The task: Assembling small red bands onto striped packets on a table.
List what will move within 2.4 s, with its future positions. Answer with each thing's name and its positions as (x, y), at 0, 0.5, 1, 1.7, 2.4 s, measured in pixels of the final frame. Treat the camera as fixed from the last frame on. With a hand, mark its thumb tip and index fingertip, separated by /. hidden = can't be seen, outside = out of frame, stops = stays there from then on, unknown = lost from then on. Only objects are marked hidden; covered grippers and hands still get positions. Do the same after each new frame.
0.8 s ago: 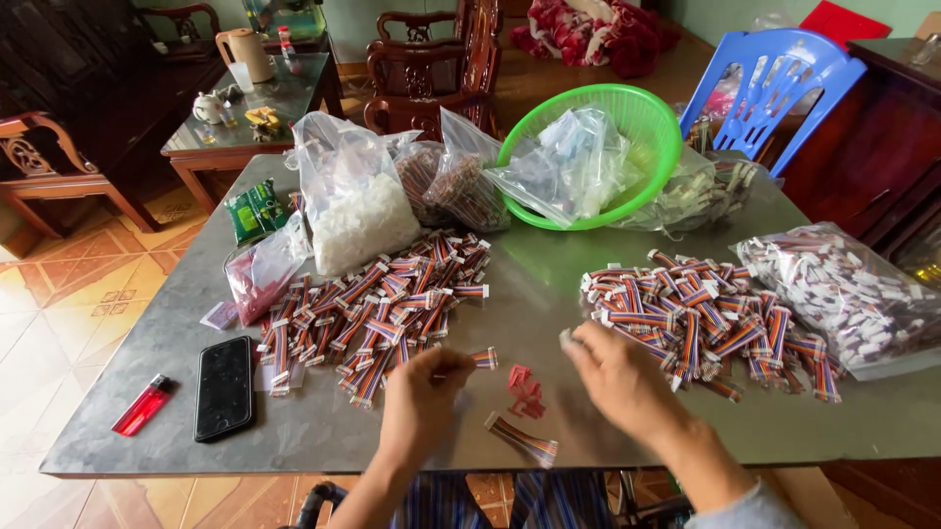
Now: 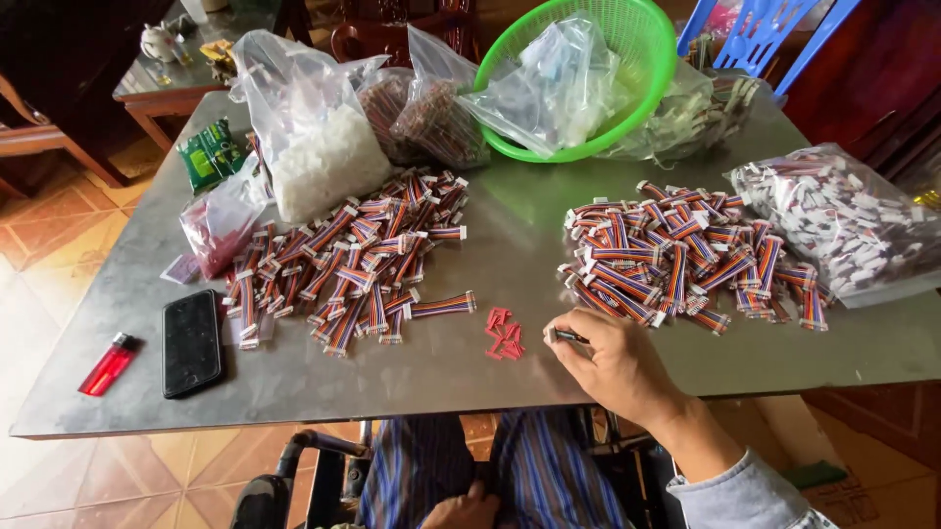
striped ribbon cable with white connectors: (441, 306) (441, 306) (441, 306) (448, 311) (477, 312)
striped ribbon cable with white connectors: (568, 336) (555, 334) (505, 354) (539, 301) (566, 296)
right hand: (556, 338)/(554, 337) (544, 342)/(544, 339) (499, 363)/(506, 355) (528, 310)/(526, 301) (536, 306)/(532, 297)

